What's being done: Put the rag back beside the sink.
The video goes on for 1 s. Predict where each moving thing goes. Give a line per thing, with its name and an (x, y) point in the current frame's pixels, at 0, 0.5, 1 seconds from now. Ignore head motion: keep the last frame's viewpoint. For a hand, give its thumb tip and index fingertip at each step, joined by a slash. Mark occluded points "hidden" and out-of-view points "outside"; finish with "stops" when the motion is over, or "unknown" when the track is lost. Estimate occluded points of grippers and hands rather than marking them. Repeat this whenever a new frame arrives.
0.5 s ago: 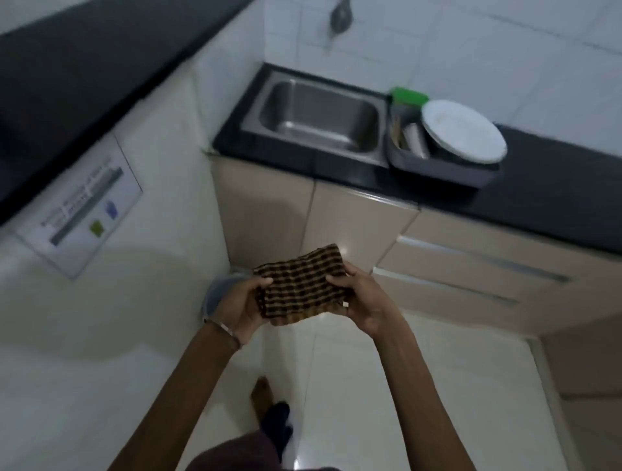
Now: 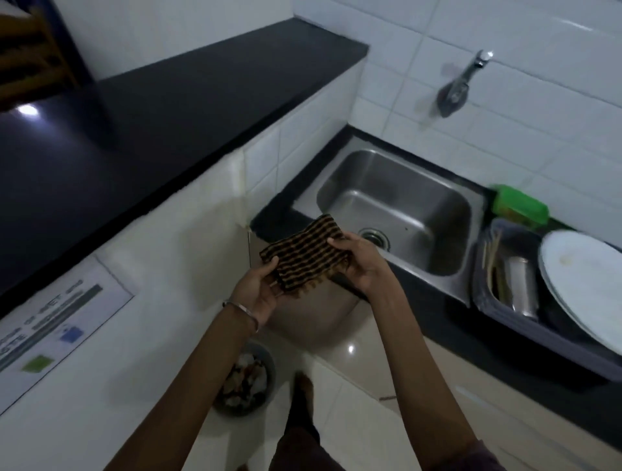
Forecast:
folded brown and black checkered rag: (305, 255) (291, 213) (289, 210)
left hand: (279, 257)/(287, 254) (284, 216)/(267, 221) (274, 223)/(266, 219)
right hand: (326, 240)/(325, 230) (305, 201)/(300, 191) (291, 214)/(291, 207)

